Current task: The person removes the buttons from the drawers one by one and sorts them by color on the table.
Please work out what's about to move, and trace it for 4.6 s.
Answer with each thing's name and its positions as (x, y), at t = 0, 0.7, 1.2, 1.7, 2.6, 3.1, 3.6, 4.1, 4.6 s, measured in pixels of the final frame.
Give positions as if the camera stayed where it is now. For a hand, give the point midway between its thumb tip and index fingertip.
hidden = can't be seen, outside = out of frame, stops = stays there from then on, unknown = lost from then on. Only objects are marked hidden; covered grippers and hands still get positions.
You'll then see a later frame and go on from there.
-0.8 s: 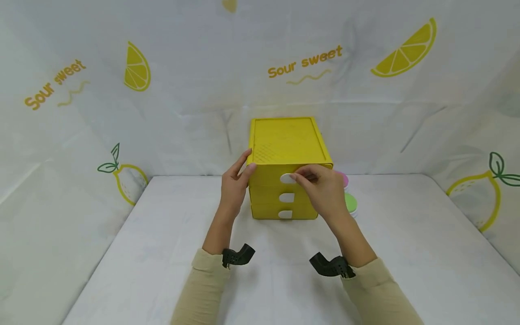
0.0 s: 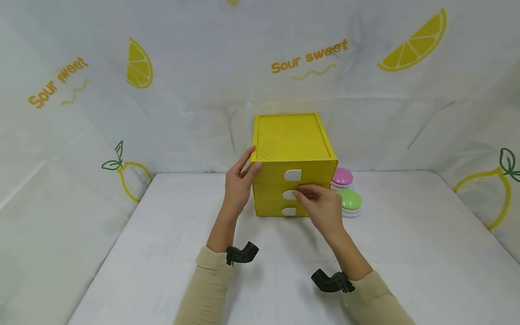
yellow drawer with white handle: (288, 194) (292, 198) (294, 202) (294, 209) (294, 215) stops
blue button with white base: hidden (316, 198) (316, 198) (316, 198) (316, 198) (303, 209) (304, 210) (308, 208) (310, 206)
right hand: (302, 193) (304, 201) (305, 212) (307, 222) (314, 227) (308, 203) (309, 209) (309, 211) (313, 208)

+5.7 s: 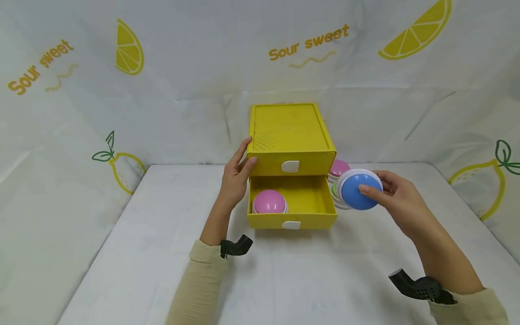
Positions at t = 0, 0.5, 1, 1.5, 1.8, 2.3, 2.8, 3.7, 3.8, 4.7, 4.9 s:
blue button with white base: (360, 190) (362, 212) (356, 220) (355, 221) (354, 221) (354, 221) (354, 219) (353, 216) (354, 216) stops
right hand: (369, 182) (372, 203) (366, 211) (366, 212) (365, 212) (364, 211) (356, 219) (355, 215) (355, 214) (310, 185) (296, 187)

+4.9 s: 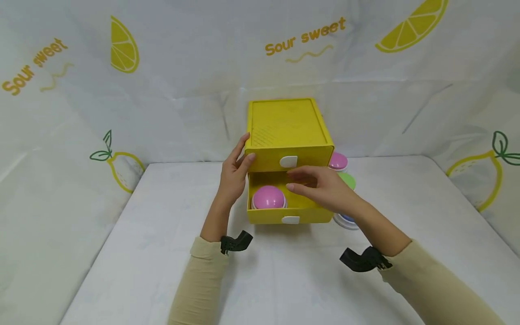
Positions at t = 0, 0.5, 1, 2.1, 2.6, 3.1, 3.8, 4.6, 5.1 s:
pink button with white base: (269, 199) (269, 198) (268, 198) (266, 197) (277, 190) (306, 177) (362, 147) (376, 161) (374, 174)
right hand: (295, 183) (278, 191) (275, 191) (268, 192) (282, 185) (315, 169) (377, 140) (391, 154) (391, 169)

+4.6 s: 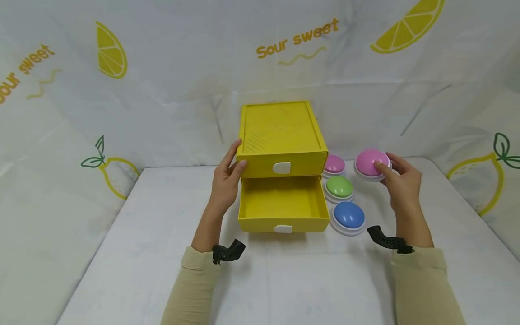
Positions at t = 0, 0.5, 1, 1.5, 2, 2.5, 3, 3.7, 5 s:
pink button with white base: (372, 165) (371, 178) (371, 180) (371, 180) (368, 175) (364, 168) stops
right hand: (389, 157) (389, 172) (391, 174) (384, 178) (381, 173) (374, 166) (374, 157) (346, 172) (294, 226)

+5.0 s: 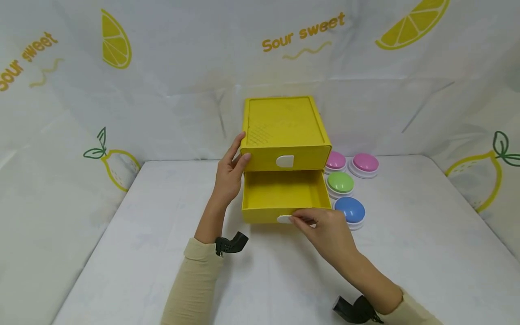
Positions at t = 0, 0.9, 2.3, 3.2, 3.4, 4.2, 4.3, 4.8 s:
yellow drawer with white handle: (287, 201) (285, 190) (284, 180) stops
yellow drawer with white handle: hidden (280, 202) (281, 197) (283, 204) (283, 209) (284, 219) stops
right hand: (297, 220) (296, 196) (291, 196) (292, 210) (293, 218) (295, 238) (297, 236) (301, 206)

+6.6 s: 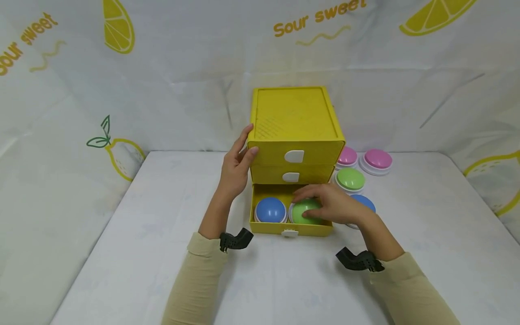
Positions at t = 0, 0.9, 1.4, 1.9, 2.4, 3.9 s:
green button with white base: (306, 212) (310, 201) (352, 189) (388, 174) (390, 183) (388, 185)
right hand: (304, 211) (315, 200) (357, 180) (397, 165) (402, 172) (395, 176)

